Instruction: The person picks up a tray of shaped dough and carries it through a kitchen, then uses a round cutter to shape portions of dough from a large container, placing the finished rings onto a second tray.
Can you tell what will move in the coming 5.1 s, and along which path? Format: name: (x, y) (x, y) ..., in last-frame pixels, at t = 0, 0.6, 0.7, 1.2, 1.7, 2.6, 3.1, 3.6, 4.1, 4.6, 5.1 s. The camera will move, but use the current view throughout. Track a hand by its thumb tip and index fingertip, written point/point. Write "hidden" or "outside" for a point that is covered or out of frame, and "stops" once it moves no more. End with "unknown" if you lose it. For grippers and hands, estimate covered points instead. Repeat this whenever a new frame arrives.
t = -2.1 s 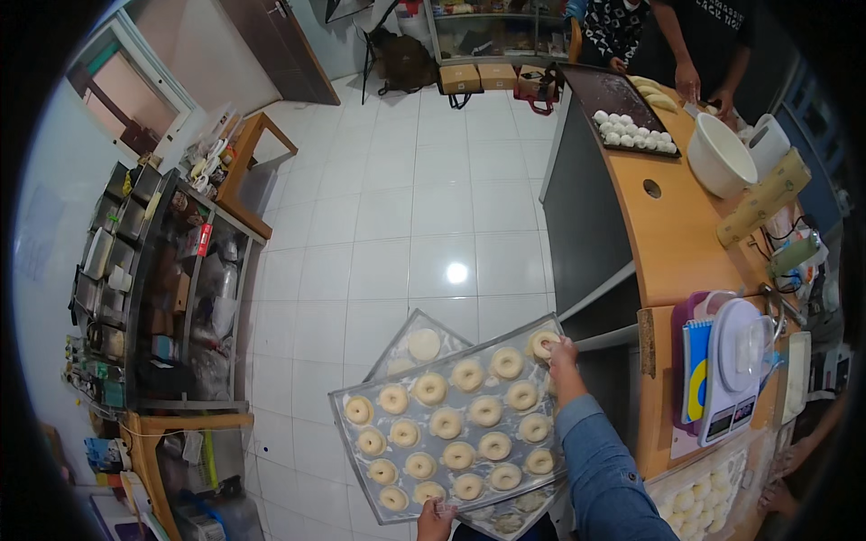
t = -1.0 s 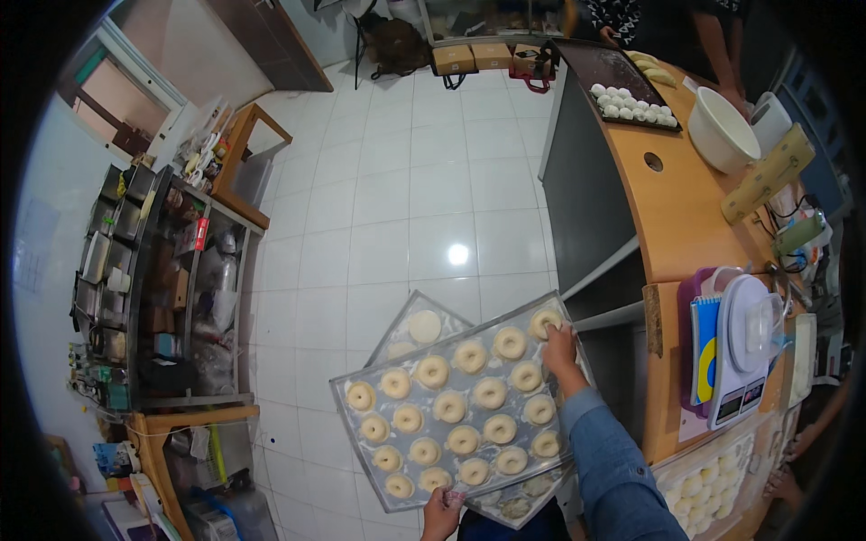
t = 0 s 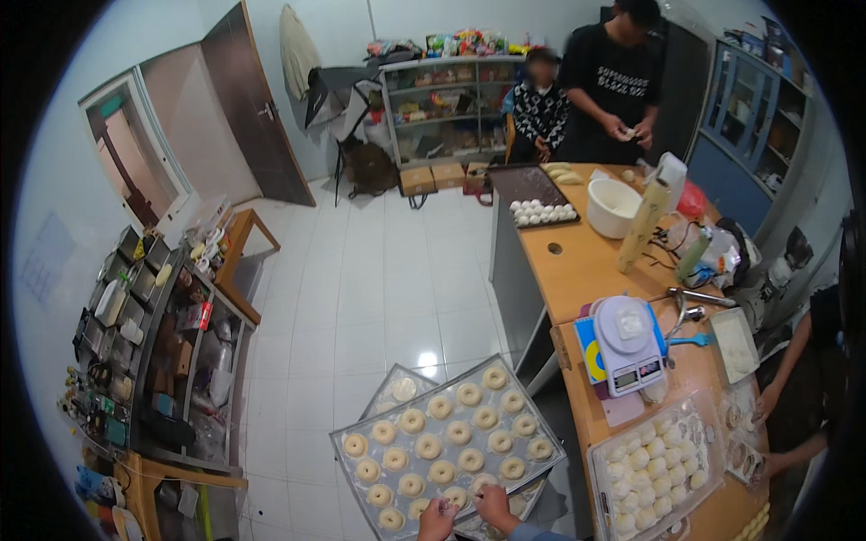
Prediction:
metal tray of dough rings: (444, 445) (444, 445) (444, 445) (444, 445) (444, 445) (444, 445) (444, 445) (443, 452) (442, 451) (442, 456) (365, 499)
left hand: (456, 503)/(447, 499) (495, 517)/(491, 509) (500, 520)/(499, 515) (557, 519)/(553, 502) (398, 521)/(410, 497) (417, 498)/(422, 490) (393, 529)/(391, 531) (365, 521)/(377, 527) (361, 518)/(377, 525) (357, 526)/(374, 530) outside
right hand: (474, 497)/(478, 496) (528, 508)/(529, 506) (545, 512)/(542, 510) (551, 509)/(539, 498) (527, 538)/(523, 536) (602, 539)/(600, 538) (549, 485)/(554, 478) (567, 435)/(572, 433) (554, 419)/(554, 429) (554, 415)/(558, 422) (512, 433)/(519, 442)

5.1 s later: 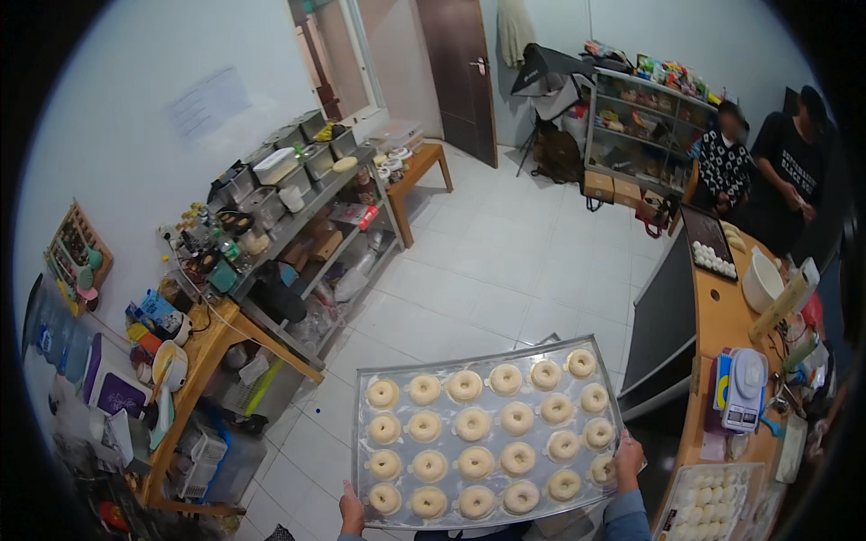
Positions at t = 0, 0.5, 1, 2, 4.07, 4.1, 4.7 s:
metal tray of dough rings: (490, 436) (375, 402) (371, 303) (434, 169) (397, 121) stops
left hand: (342, 482)/(362, 492) (254, 436)/(274, 452) (261, 345)/(276, 362) (353, 192)/(361, 209) (394, 170)/(388, 174) (394, 171)/(388, 174) (385, 165)/(394, 174)
right hand: (627, 432)/(623, 444) (553, 408)/(553, 419) (531, 322)/(531, 340) (552, 211)/(548, 221) (437, 112)/(437, 116) stops

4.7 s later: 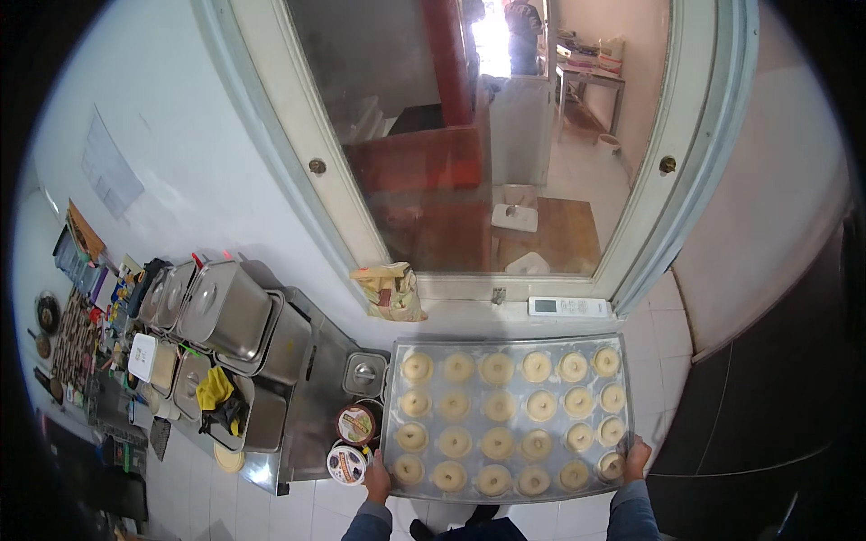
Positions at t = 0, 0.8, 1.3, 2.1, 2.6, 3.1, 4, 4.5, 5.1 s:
metal tray of dough rings: (511, 421) (492, 423) (473, 444) stops
left hand: (376, 450)/(385, 459) (374, 452)/(372, 450) outside outside outside (190, 529)/(197, 532) outside outside (192, 536)/(197, 538)
right hand: (637, 434)/(628, 436) (631, 439)/(635, 438) (348, 525)/(351, 525) (195, 499)/(198, 499) (195, 492)/(199, 492) (185, 444)/(184, 440) (159, 478)/(158, 476) outside unknown

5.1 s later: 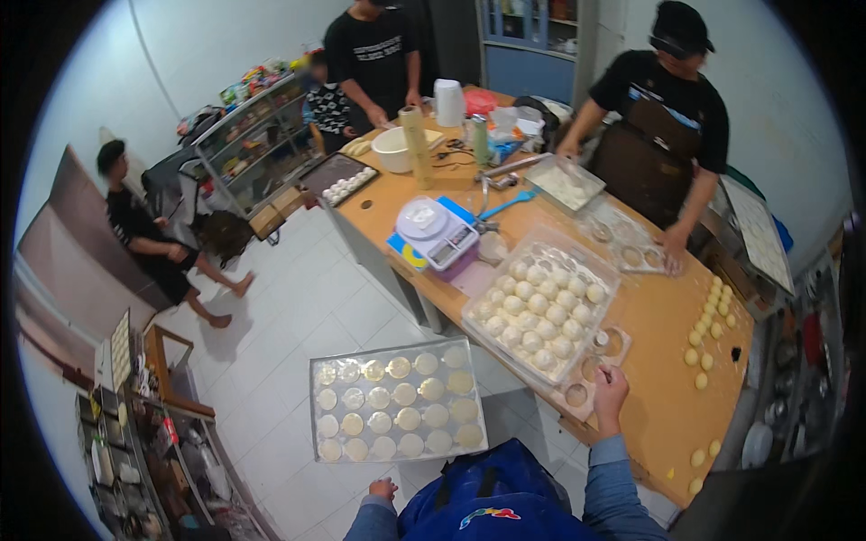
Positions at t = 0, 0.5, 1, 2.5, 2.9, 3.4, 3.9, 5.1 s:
small round cutter: (602, 339) (602, 339) (602, 339) (602, 339) (602, 339) (602, 339) (601, 338) (597, 367)
floured piece of dough: (580, 314) (580, 314) (580, 314) (581, 316) (612, 383) (588, 371) stops
left hand: (396, 491)/(396, 487) (419, 519)/(416, 509) (426, 532)/(422, 525) (418, 494)/(408, 493) (421, 470)/(421, 472) (410, 463)/(410, 463) (545, 426)/(541, 405) (561, 414)/(563, 396)
right hand: (599, 372)/(600, 369) (603, 319)/(604, 318) (559, 281)/(562, 278) (589, 319)/(588, 305) (616, 384)/(615, 375) (585, 372)/(588, 361) (606, 346)/(607, 336) (592, 378)/(596, 369)

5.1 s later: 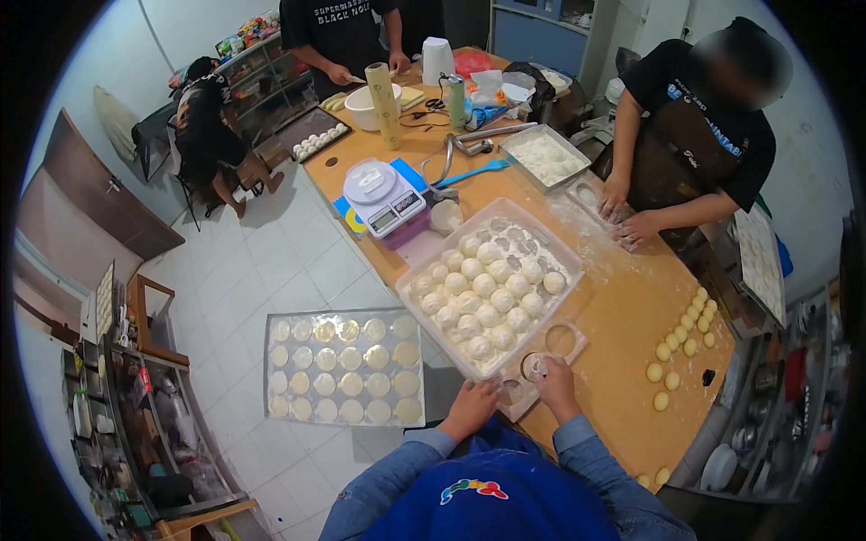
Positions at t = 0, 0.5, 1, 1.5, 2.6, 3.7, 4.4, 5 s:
small round cutter: (539, 365) (538, 362) (538, 367) (568, 345) (537, 366) (548, 352) (550, 335) (550, 335)
right hand: (536, 374)/(542, 364) (539, 371)/(542, 363) (534, 373)/(539, 365) (562, 352)/(570, 342) (539, 374)/(541, 361) (541, 359)/(545, 353) (541, 390)/(539, 373) (539, 387)/(536, 369)

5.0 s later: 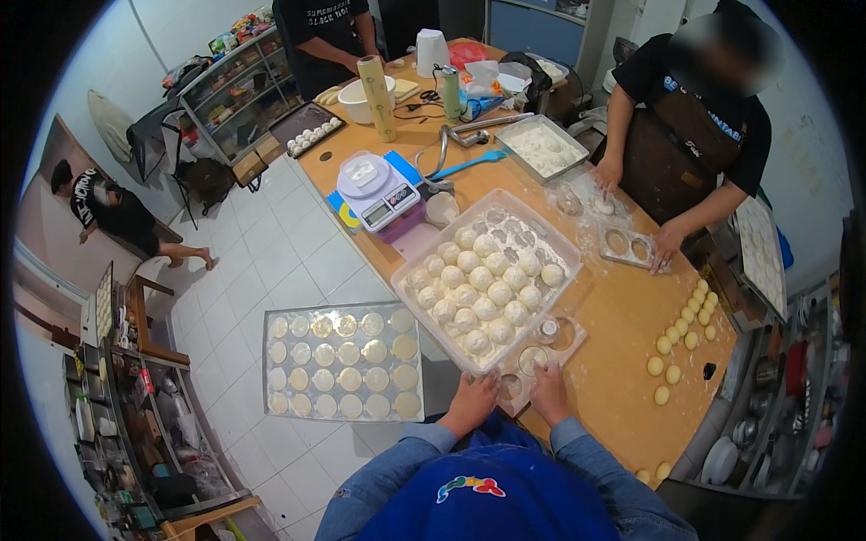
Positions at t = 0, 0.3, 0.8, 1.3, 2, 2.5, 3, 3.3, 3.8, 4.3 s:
floured piece of dough: (532, 360) (532, 361) (533, 359) (528, 359) (486, 341) (483, 336) (482, 340) (483, 337) (479, 325) (474, 323)
left hand: (494, 399)/(498, 380) (494, 399)/(498, 380) (495, 399)/(500, 379) (493, 401)/(499, 377) (487, 342)/(487, 332) (474, 341)/(471, 318) (484, 341)/(479, 320) (479, 341)/(471, 317) (475, 332)/(471, 312) (469, 323)/(463, 313)
right hand: (538, 381)/(535, 363) (538, 377)/(536, 359) (544, 363)/(547, 352) (532, 362)/(536, 355) (491, 345)/(500, 329) (492, 339)/(495, 316) (492, 334)/(492, 314) (484, 334)/(485, 315) (489, 327)/(487, 307) (479, 328)/(481, 310)

